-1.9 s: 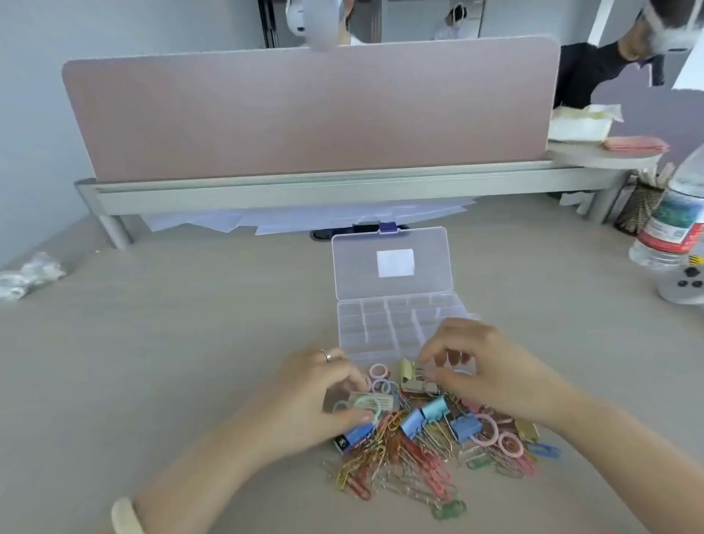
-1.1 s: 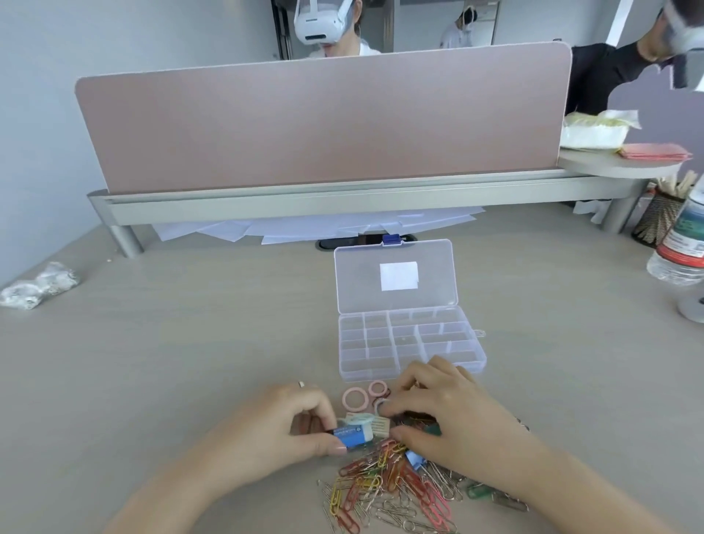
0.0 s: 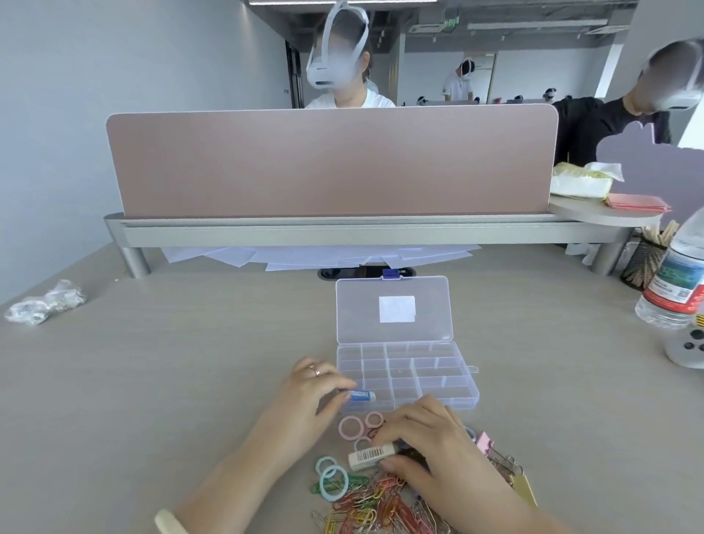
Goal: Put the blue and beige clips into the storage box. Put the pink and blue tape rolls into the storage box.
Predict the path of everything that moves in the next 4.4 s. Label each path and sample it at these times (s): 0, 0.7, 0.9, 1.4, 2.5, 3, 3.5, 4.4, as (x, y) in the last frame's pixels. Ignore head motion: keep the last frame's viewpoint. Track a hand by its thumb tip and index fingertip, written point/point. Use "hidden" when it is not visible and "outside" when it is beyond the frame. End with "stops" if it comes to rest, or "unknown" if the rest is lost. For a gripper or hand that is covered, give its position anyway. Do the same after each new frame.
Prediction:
beige eraser with barcode: (373, 455) (381, 376) (370, 387) stops
large pink ring: (351, 427) (351, 427) (351, 427) (351, 427) (376, 417) (412, 433) (399, 426) (414, 440)
large blue ring: hidden hidden hidden hidden (447, 428) (419, 445) (405, 428) (420, 445)
large pink ring: (479, 495) (479, 495) (479, 495) (479, 495) (479, 495) (479, 495) (479, 495) (427, 447)
left hand: (357, 392)/(361, 387) (352, 402)/(350, 392) (352, 403)/(346, 395) (352, 405)/(343, 398) (371, 434)/(372, 438) (411, 445)/(413, 449) (410, 445)/(399, 452) (426, 459)/(423, 457)
right hand: (379, 464)/(372, 442) (390, 378)/(381, 367) (388, 391)/(380, 386) (395, 381)/(379, 387) (452, 418)/(455, 432) (425, 436)/(421, 445) (476, 502)/(477, 471) (430, 440)/(437, 446)

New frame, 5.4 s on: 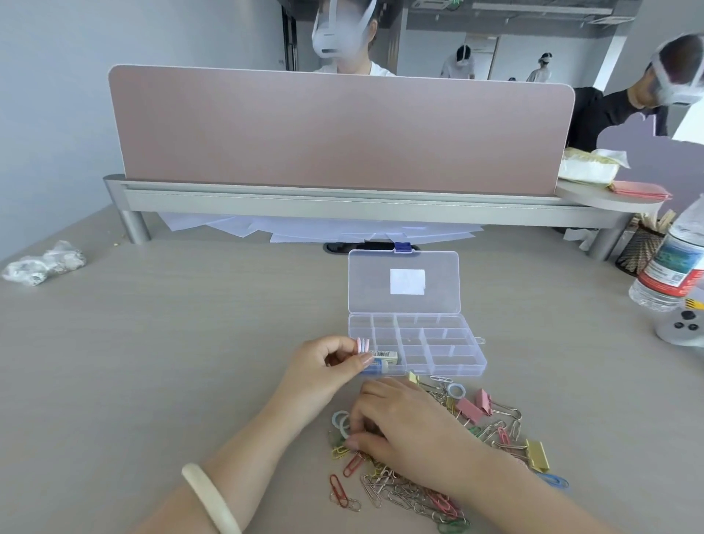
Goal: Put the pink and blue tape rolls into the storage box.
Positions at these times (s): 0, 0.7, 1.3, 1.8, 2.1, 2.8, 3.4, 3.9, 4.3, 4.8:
large pink ring: (362, 346) (383, 367) (409, 323) (405, 335) (404, 341) stops
large blue ring: (364, 346) (388, 369) (414, 324) hidden hidden hidden hidden hidden hidden hidden
large pink ring: (366, 346) (390, 372) (416, 326) hidden hidden hidden hidden hidden hidden hidden
large light blue ring: (349, 426) (395, 377) (417, 327) hidden hidden hidden hidden hidden hidden hidden
small light blue ring: (340, 420) (340, 420) (340, 420) (340, 420) (340, 420) (352, 412) (369, 389) (367, 382) (382, 389) (377, 387)
small blue ring: (387, 410) (387, 410) (387, 410) (387, 410) (387, 410) (387, 410) (395, 411) (398, 392) (396, 390) (378, 385)
left hand: (369, 355)/(363, 364) (396, 379)/(395, 375) (413, 332)/(399, 342) (418, 348)/(408, 349) (421, 335)/(421, 339) (362, 420)/(357, 411) (380, 392)/(367, 396) (380, 388)/(370, 393) (397, 397)/(388, 398) (392, 395)/(378, 394)
right hand: (341, 440)/(355, 429) (403, 366)/(396, 374) (458, 351)/(458, 353) (459, 352)/(459, 351) (461, 351)/(460, 351) (447, 352)/(448, 355) (393, 411)/(396, 408) (403, 380)/(404, 388) (402, 380)/(405, 393) (408, 381)/(410, 385)

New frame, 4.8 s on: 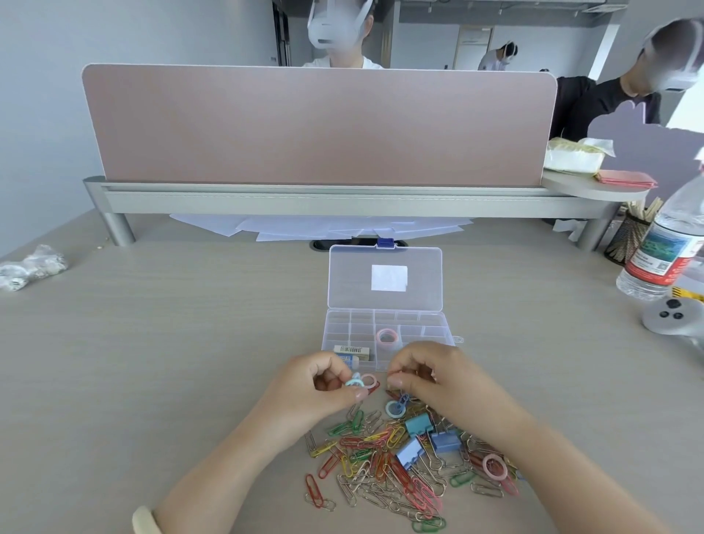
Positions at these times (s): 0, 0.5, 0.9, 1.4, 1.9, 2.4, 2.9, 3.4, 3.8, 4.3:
small light blue ring: (354, 384) (347, 388) (344, 379) (346, 372) (355, 376) (356, 375) (325, 354) (330, 358) (335, 365) (353, 370)
small blue ring: (357, 382) (348, 386) (348, 380) (349, 372) (342, 367) (336, 361) (330, 355) (334, 359) (340, 366) hidden
small blue ring: (395, 408) (394, 410) (393, 409) (389, 395) (364, 384) (362, 380) (336, 355) (342, 361) (347, 369) (357, 373)
left hand: (369, 392)/(355, 392) (371, 396)/(345, 396) (374, 384)/(349, 392) (356, 380)/(350, 385) (366, 385)/(363, 389) (367, 384)/(368, 392) (334, 362)/(332, 367) (339, 365)/(335, 374) (346, 369)/(344, 375) (364, 375)/(358, 388)
right hand: (385, 377)/(387, 381) (383, 404)/(387, 396) (395, 394)/(395, 394) (389, 384)/(395, 388) (372, 389)/(372, 390) (369, 389)/(377, 369) (359, 389)/(359, 390) (363, 387)/(377, 394) (370, 372)/(373, 379) (369, 385)/(372, 371)

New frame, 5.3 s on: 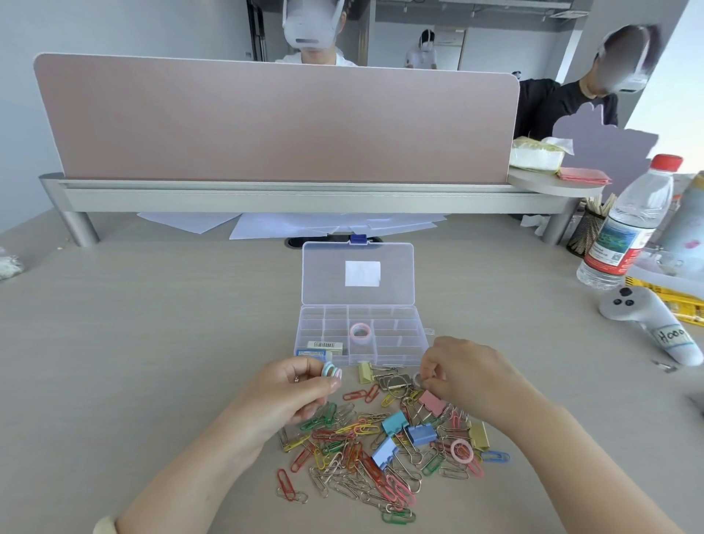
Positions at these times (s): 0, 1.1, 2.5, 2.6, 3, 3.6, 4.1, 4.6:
small light blue ring: (329, 369) (341, 370) (347, 378) (351, 380) (353, 378) (339, 370) (360, 336) (362, 348)
small pink ring: (336, 372) (351, 373) hidden hidden hidden hidden hidden hidden
small pale blue ring: (420, 379) (359, 376) (354, 386) (357, 387) (360, 384) (344, 376) hidden hidden
medium pink ring: (462, 451) hidden (411, 393) (395, 389) (368, 390) (346, 381) (356, 366) (365, 354)
left hand: (340, 377)/(336, 387) (355, 379)/(350, 394) (357, 381)/(354, 399) (360, 383)/(357, 402) (364, 383)/(368, 396) (353, 374)/(352, 388) (365, 342)/(349, 352) (357, 335)/(356, 348)
right hand: (415, 370)/(420, 377) (363, 384)/(368, 364) (408, 392)/(420, 390) (393, 384)/(403, 387) (370, 384)/(374, 389) (411, 351)/(410, 351) (415, 347)/(424, 360) (417, 347)/(419, 355)

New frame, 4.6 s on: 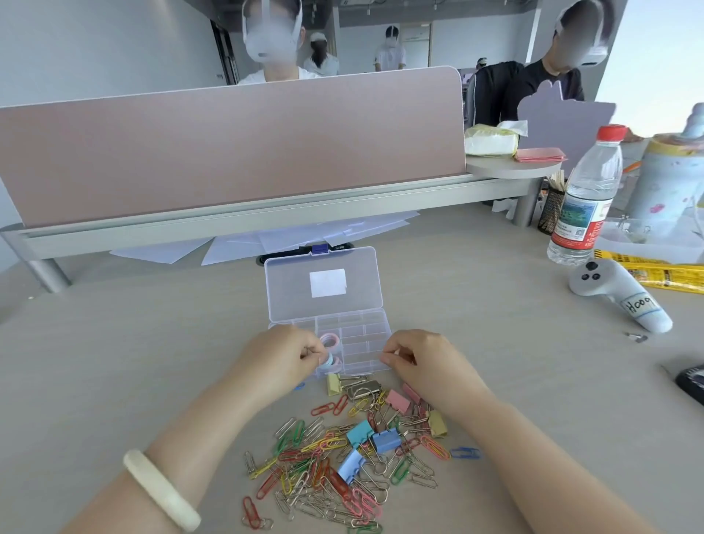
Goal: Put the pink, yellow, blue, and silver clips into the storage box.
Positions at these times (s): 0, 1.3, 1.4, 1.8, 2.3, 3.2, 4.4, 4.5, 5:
pink binder clip: (398, 401) (391, 360) (395, 341) (378, 328) (385, 331) (386, 337) stops
small yellow binder clip: (333, 384) (318, 395) (319, 392) (320, 389) (318, 366) (352, 335) stops
teal binder clip: (360, 433) (360, 433) (360, 433) (360, 433) (360, 433) (360, 433) (342, 425) (341, 419) (335, 396)
pink binder clip: (411, 392) (411, 392) (411, 392) (411, 392) (411, 392) (411, 392) (411, 392) (411, 392) (392, 366)
left hand: (321, 348)/(323, 360) (330, 404)/(335, 391) (328, 402)/(329, 389) (327, 396)/(325, 390) (320, 373)/(320, 372) (350, 335)/(356, 336) (352, 435)/(364, 399) (355, 432)/(358, 405) (350, 416)/(343, 398)
right hand: (382, 352)/(385, 359) (384, 370)/(387, 361) (389, 345)/(390, 339) (374, 332)/(374, 319) (384, 322)/(381, 337) (399, 303)/(390, 321) (397, 346)/(401, 342) (412, 386)/(404, 368) (391, 375)/(391, 360)

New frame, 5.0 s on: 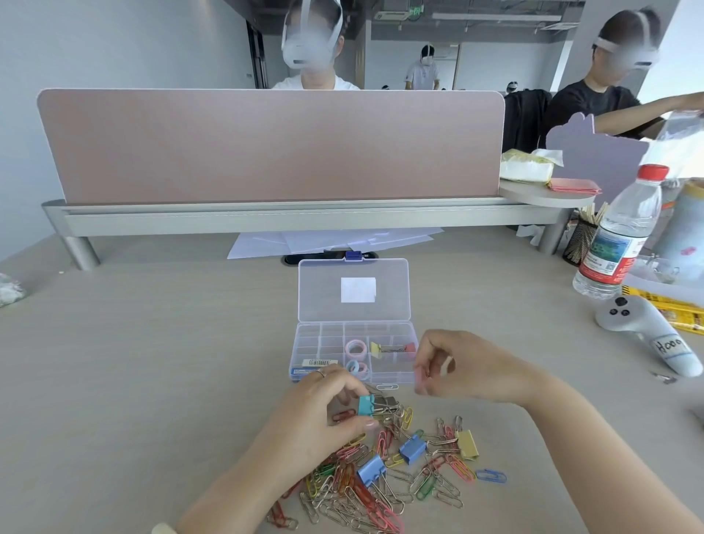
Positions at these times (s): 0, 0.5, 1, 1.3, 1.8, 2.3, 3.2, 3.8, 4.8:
teal binder clip: (366, 404) (361, 396) (362, 393) (362, 393) (358, 379) (360, 377) (358, 320) hidden (355, 337)
pink binder clip: (421, 380) (410, 342) (400, 338) (401, 343) (404, 345) (407, 344) (412, 343) (408, 343) (414, 352)
blue binder clip: (371, 469) (371, 469) (371, 469) (371, 469) (371, 469) (371, 469) (371, 469) (371, 469) (374, 404)
large yellow binder clip: (468, 445) (468, 445) (468, 445) (468, 445) (468, 445) (468, 445) (468, 445) (468, 445) (459, 424)
left hand: (380, 425)/(374, 407) (377, 413)/(369, 394) (376, 412)/(371, 389) (376, 411)/(368, 391) (366, 400)/(361, 380) (365, 397)/(363, 382) (360, 327)/(357, 317) (374, 352)/(373, 344) (391, 419)/(380, 398)
right hand: (419, 389)/(420, 374) (404, 319)/(406, 315) (395, 336)/(396, 334) (395, 344)/(397, 339) (404, 338)/(403, 348) (391, 348)/(396, 357) (391, 348)/(397, 335) (401, 340)/(404, 331) (456, 444)/(445, 423)

